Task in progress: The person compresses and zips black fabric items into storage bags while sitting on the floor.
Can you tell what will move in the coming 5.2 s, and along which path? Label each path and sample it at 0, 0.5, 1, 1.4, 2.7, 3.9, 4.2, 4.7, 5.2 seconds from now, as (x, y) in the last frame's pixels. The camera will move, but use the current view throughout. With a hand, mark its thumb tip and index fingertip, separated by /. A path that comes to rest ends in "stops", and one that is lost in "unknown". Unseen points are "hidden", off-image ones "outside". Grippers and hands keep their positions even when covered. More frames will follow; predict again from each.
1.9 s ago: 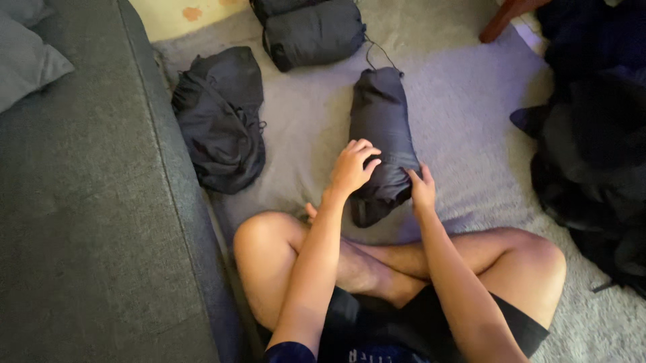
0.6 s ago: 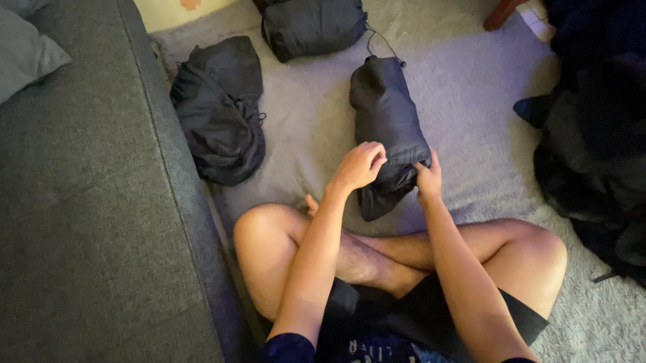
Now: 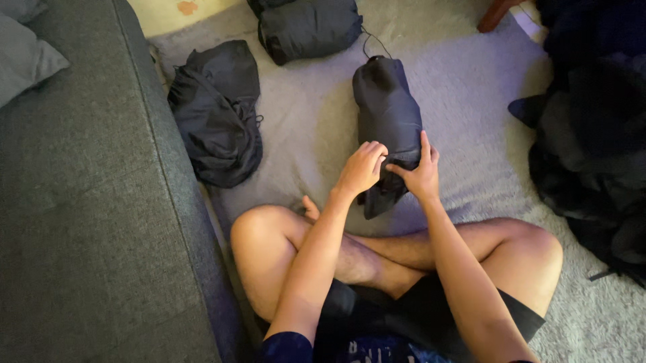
left hand: (384, 159)/(386, 159) (377, 156)/(377, 152) (366, 154)/(368, 150) (379, 153)/(380, 153) (391, 168)/(391, 163) (382, 172)/(375, 166) (378, 170)/(376, 157) (385, 162)/(390, 160) (381, 165)/(375, 164)
right hand: (387, 168)/(424, 132) (411, 155)/(426, 129) (400, 160)/(416, 135) (391, 159)/(421, 131) (406, 155)/(420, 140) (417, 155)/(425, 138) (396, 172)/(422, 133) (399, 161)/(421, 135) (389, 175)/(418, 138)

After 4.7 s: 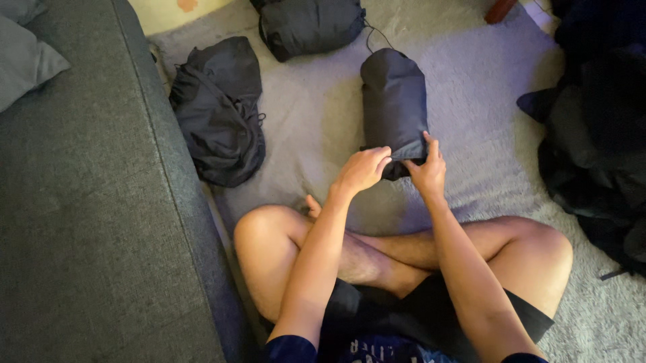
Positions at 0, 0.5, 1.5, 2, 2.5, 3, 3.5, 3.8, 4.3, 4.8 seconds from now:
black drawstring sack stuffed with black fabric: (395, 109) (391, 112) (383, 123) (385, 118) (389, 116) (396, 114) (398, 116) (396, 117) (392, 129) (399, 129)
left hand: (388, 159)/(393, 156) (383, 161)/(377, 161) (375, 155)/(366, 155) (395, 170)/(396, 164) (364, 163)/(361, 151) (378, 157)/(380, 152) (381, 158)/(387, 148) (382, 167)/(385, 159) (378, 149)/(357, 118) (390, 153)/(375, 117)
right hand: (402, 157)/(424, 130) (391, 172)/(421, 134) (408, 166)/(428, 130) (406, 164)/(423, 133) (388, 172)/(424, 122) (417, 150)/(419, 127) (404, 160)/(402, 131) (408, 166)/(404, 149) (407, 174)/(411, 151) (406, 156)/(423, 121)

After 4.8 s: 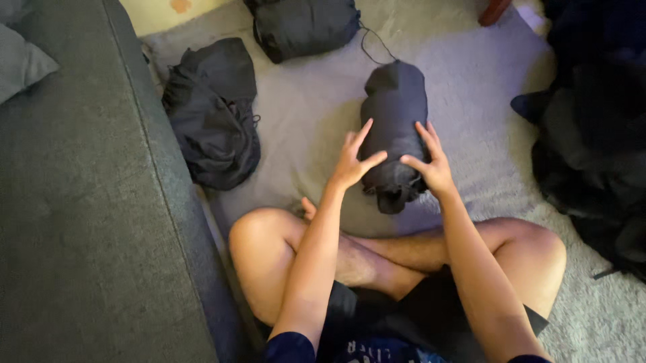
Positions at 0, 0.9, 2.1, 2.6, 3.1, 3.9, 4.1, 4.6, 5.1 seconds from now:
black drawstring sack stuffed with black fabric: (395, 130) (387, 144) (381, 147) (385, 151) (389, 152) (389, 149) (388, 150) (390, 154) (389, 158)
left hand: (386, 155)/(371, 119) (388, 164)/(364, 125) (377, 148)/(364, 124) (367, 151)/(358, 133) (380, 152)/(365, 146) (376, 147)/(366, 129) (381, 149)/(371, 136) (380, 149)/(369, 149) (377, 154)/(367, 144)
right hand: (401, 157)/(418, 122) (389, 153)/(406, 129) (392, 150)/(397, 129) (389, 156)/(400, 131) (392, 151)/(412, 143) (392, 153)/(406, 131) (395, 154)/(411, 132) (391, 156)/(407, 141) (386, 161)/(409, 139)

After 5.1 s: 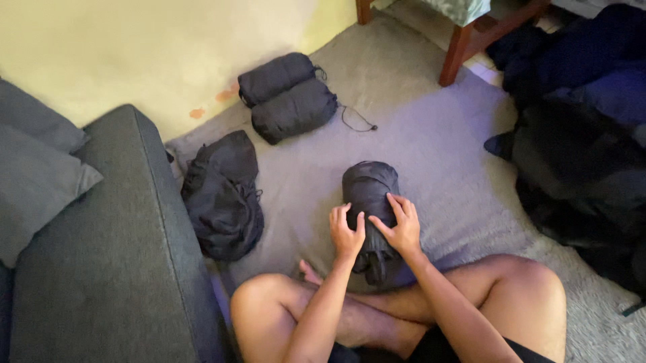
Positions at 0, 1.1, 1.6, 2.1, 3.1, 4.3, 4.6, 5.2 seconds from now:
black drawstring sack stuffed with black fabric: (372, 215) (373, 211) (378, 214) (376, 211) (385, 213) (377, 199) (375, 190) (372, 183)
left hand: (362, 213)/(351, 205) (347, 206)/(339, 191) (371, 210)/(355, 198) (367, 213)/(346, 191) (382, 218)/(361, 212) (377, 226)/(349, 197) (357, 219)/(349, 196) (372, 220)/(368, 201)
right hand: (370, 218)/(387, 196) (390, 210)/(401, 191) (388, 206)/(401, 191) (380, 214)/(399, 181) (400, 209)/(412, 189) (384, 217)/(404, 193) (402, 208)/(407, 187) (384, 220)/(392, 199)

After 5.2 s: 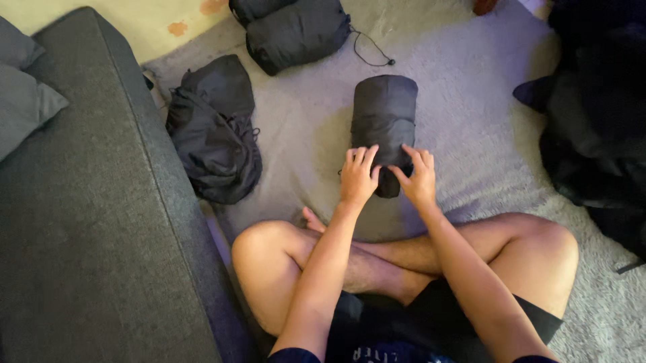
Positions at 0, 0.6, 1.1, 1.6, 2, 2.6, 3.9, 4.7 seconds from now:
black drawstring sack stuffed with black fabric: (384, 128) (386, 132) (380, 131) (381, 133) (386, 135) (387, 136) (383, 143) (383, 147)
left hand: (378, 168)/(377, 148) (378, 169)/(373, 159) (353, 162)/(346, 139) (385, 174)/(375, 158) (383, 167)/(362, 137) (377, 167)/(362, 138) (338, 115)/(340, 107) (421, 114)/(413, 111)
right hand: (391, 169)/(403, 147) (396, 172)/(405, 158) (389, 165)/(412, 132) (387, 172)/(404, 158) (385, 170)/(401, 141) (397, 163)/(421, 137) (434, 105)/(438, 99) (463, 94)/(465, 87)

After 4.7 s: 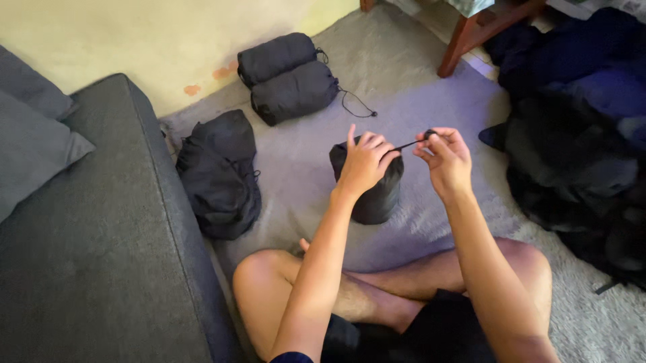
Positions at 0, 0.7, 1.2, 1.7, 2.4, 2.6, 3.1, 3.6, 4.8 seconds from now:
black drawstring sack stuffed with black fabric: (370, 182) (368, 179) (367, 176) (365, 177) (376, 172) (379, 160) (364, 114) (371, 62) (356, 34)
left hand: (400, 153)/(394, 151) (363, 164)/(368, 156) (371, 169)/(343, 140) (364, 188)/(329, 177) (356, 190)/(345, 165) (357, 182)/(343, 152) (343, 142)/(320, 134) (345, 106)/(343, 106) (360, 101)/(348, 87)
right hand: (433, 137)/(434, 132) (365, 194)/(384, 152) (383, 179)/(374, 160) (380, 185)/(399, 175) (369, 183)/(394, 185) (367, 177)/(394, 176) (355, 132)/(372, 129) (359, 82)/(376, 81) (346, 46)/(362, 57)

